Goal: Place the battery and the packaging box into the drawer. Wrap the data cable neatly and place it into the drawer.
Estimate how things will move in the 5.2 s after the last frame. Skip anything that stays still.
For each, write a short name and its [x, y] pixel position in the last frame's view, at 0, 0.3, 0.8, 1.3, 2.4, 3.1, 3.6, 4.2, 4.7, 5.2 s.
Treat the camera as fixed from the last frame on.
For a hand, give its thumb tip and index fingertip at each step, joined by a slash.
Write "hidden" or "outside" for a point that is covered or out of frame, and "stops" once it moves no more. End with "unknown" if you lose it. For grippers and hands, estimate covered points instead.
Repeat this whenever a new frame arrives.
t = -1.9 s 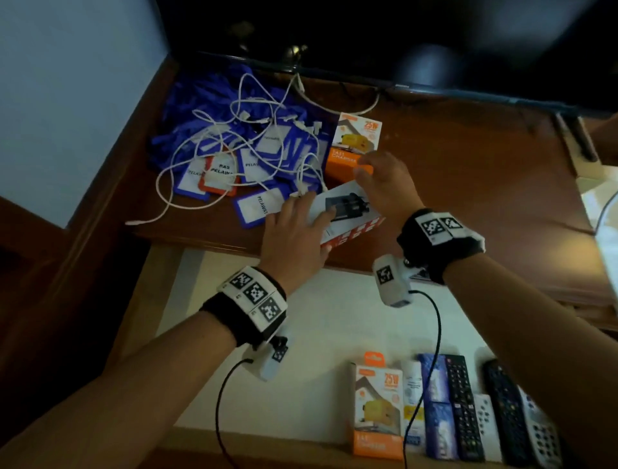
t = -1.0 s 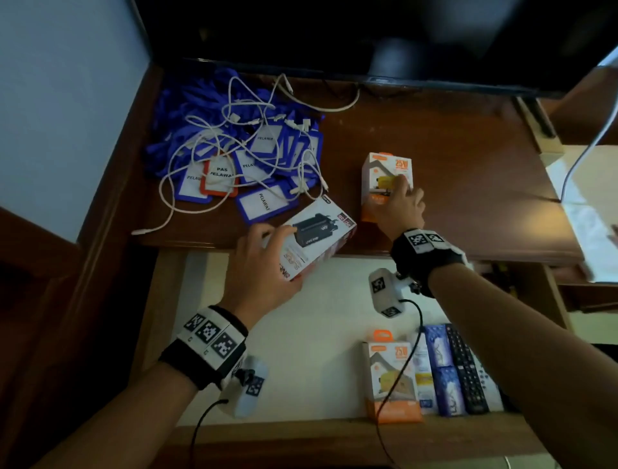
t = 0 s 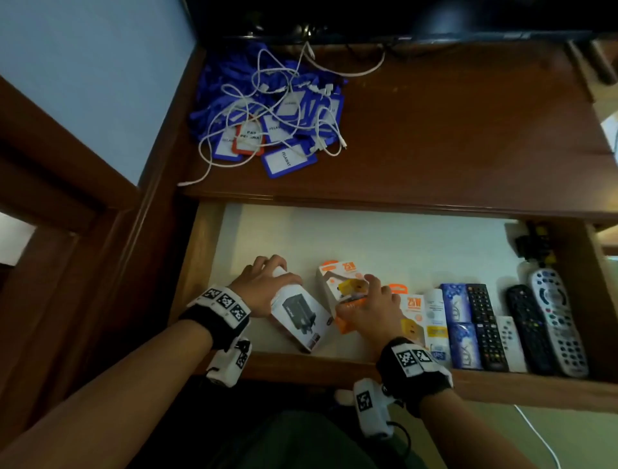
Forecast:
white charger box with black adapter picture: [300, 313] [305, 304] [307, 307] [317, 314] [315, 315] [314, 296] stops
orange and white charger box: [345, 290] [340, 292] [345, 298] [358, 311] [357, 320] [355, 305] stops
white data cable: [282, 118] [282, 118] [282, 118] [282, 118] [282, 118] [282, 118] [280, 118] [275, 77] [309, 49] [361, 71]
left hand: [282, 310]/[301, 282] [289, 292]/[311, 262] [300, 305]/[295, 260] [309, 315]/[314, 268] [311, 324]/[304, 269] [262, 216]/[264, 207] [257, 143]/[259, 115] [233, 22]/[237, 30] outside [280, 59]/[282, 55]
right hand: [337, 307]/[365, 279] [331, 305]/[353, 279] [354, 302]/[360, 271] [348, 291]/[350, 275] [373, 302]/[371, 292] [366, 183]/[389, 163] [365, 181]/[388, 160] [336, 133]/[370, 102] [309, 66]/[303, 61] [423, 60]/[415, 68]

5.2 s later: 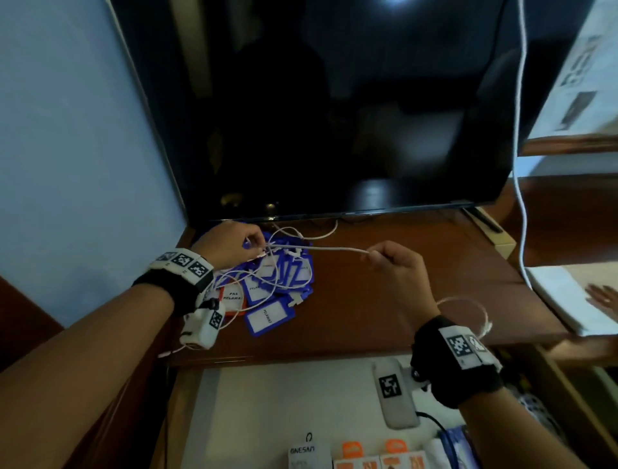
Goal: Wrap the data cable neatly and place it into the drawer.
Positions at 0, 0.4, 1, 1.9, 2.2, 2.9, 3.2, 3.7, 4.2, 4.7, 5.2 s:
white data cable: [323, 249] [376, 245] [378, 225] [403, 240] [340, 343] [335, 284] [375, 262] [370, 339] [350, 387] [342, 393] [307, 339]
left hand: [262, 249]/[264, 247] [241, 227]/[246, 230] [368, 175]/[356, 177] [251, 324]/[255, 325] [256, 347]/[260, 360] [249, 273]/[250, 270] [256, 269]/[251, 265] [347, 319]/[368, 334] [351, 380]/[355, 399] [338, 367]/[338, 409] [281, 312]/[290, 343]
right hand: [368, 255]/[364, 263] [448, 255]/[446, 258] [398, 234]/[405, 210] [479, 208]/[481, 220] [410, 293]/[411, 278] [342, 297]/[357, 307] [387, 271]/[407, 274] [377, 379]/[391, 387] [347, 424]/[360, 439] [350, 373]/[358, 392] [357, 374]/[369, 377]

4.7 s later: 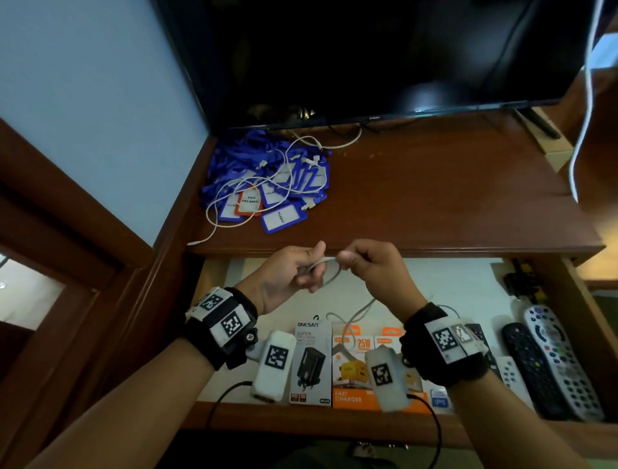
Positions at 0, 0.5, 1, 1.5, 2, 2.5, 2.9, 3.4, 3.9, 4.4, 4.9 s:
white data cable: [328, 267] [301, 220] [311, 211] [292, 189] [307, 208] [354, 238] [350, 247] [287, 238] [265, 212] [263, 225] [242, 210]
left hand: [324, 242]/[320, 275] [272, 189]/[276, 214] [282, 186]/[299, 199] [252, 171]/[271, 185] [296, 176]/[307, 201] [351, 217]/[359, 246] [348, 230]/[350, 261] [265, 213]/[279, 229] [253, 200]/[266, 214] [261, 203]/[272, 233] [232, 183]/[231, 215]
right hand: [338, 252]/[344, 267] [350, 259]/[361, 261] [329, 270]/[335, 273] [381, 243]/[388, 245] [337, 244]/[344, 265] [388, 200]/[389, 231] [392, 189]/[389, 220] [355, 263]/[366, 267] [308, 266]/[307, 271] [286, 207]/[279, 219] [264, 177]/[260, 196]

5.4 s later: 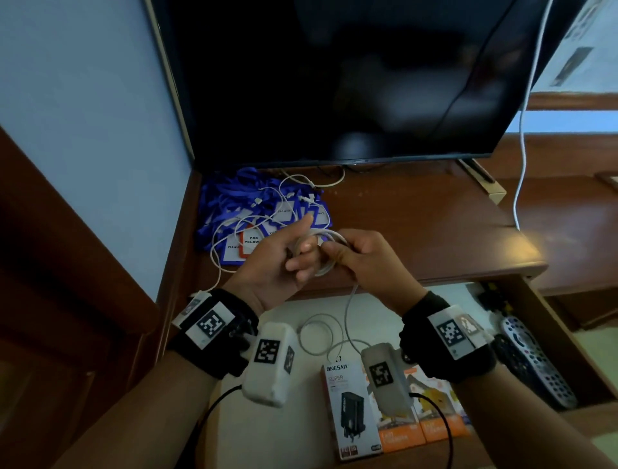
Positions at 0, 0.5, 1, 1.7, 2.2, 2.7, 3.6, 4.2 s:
white data cable: [321, 250] [360, 269] [327, 213] [357, 251] [363, 258] [323, 228] [365, 296] [285, 252]
left hand: [309, 217]/[305, 252] [356, 242]/[352, 273] [294, 191]/[314, 206] [355, 240]/[361, 265] [360, 242]/[365, 270] [312, 216]/[330, 233] [358, 273]/[362, 299] [269, 243]/[282, 251]
right hand: [325, 242]/[323, 256] [357, 265]/[358, 276] [383, 274]/[384, 278] [392, 235]/[387, 251] [390, 250]/[392, 270] [384, 290]/[391, 296] [384, 276]/[390, 289] [358, 302]/[361, 306]

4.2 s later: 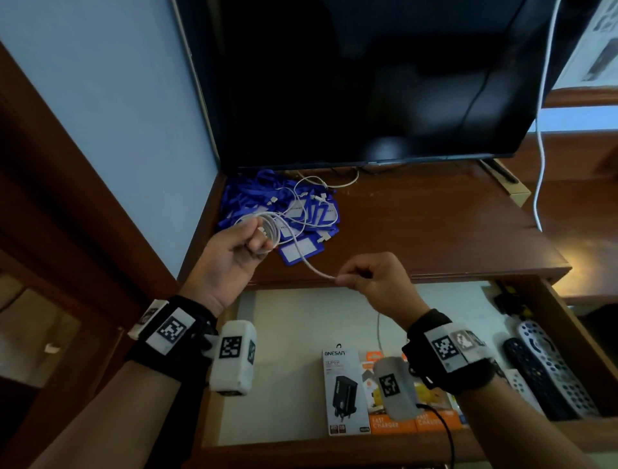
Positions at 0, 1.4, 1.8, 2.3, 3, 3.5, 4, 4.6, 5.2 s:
white data cable: [268, 229] [332, 261] [325, 265] [324, 277] [293, 220] [314, 257] [333, 258] [296, 207] [294, 204]
left hand: [255, 220]/[264, 226] [341, 262]/[345, 268] [322, 245]/[333, 268] [329, 268]/[333, 287] [285, 208]/[295, 229] [314, 249]/[325, 267] [328, 240]/[330, 262] [273, 198]/[282, 201] [280, 196]/[294, 204]
right hand: [337, 279]/[337, 281] [342, 260]/[341, 262] [338, 266]/[339, 265] [362, 258]/[375, 257] [330, 285]/[333, 291] [349, 241]/[346, 252] [364, 239]/[375, 245] [367, 257]/[375, 262] [358, 273]/[361, 275]

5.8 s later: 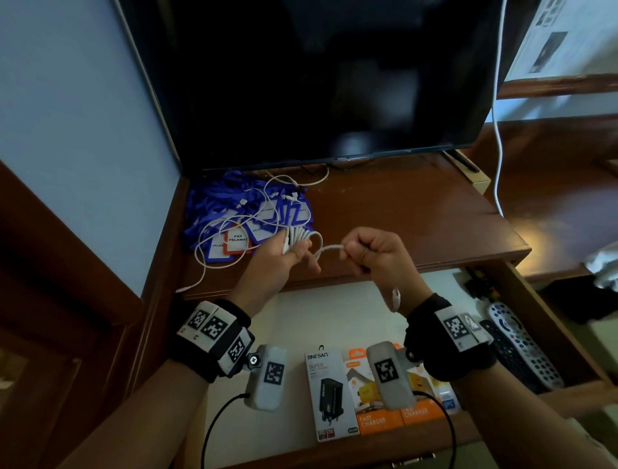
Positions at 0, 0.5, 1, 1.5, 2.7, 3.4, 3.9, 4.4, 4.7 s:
white data cable: [302, 242] [327, 267] [318, 264] [322, 267] [301, 270] [291, 262] [291, 270] [295, 282] [294, 280]
left hand: [306, 236]/[315, 261] [322, 260]/[331, 272] [309, 249]/[319, 260] [320, 253]/[321, 267] [300, 268]/[300, 255] [286, 260]/[289, 250] [286, 270]/[288, 259] [290, 277]/[286, 271] [293, 278]/[296, 272]
right hand: [347, 244]/[345, 258] [354, 242]/[352, 253] [326, 271]/[317, 252] [324, 275]/[317, 270] [300, 272]/[303, 269] [309, 265]/[301, 262] [300, 276]/[297, 271] [298, 290]/[298, 289] [295, 294]/[296, 287]

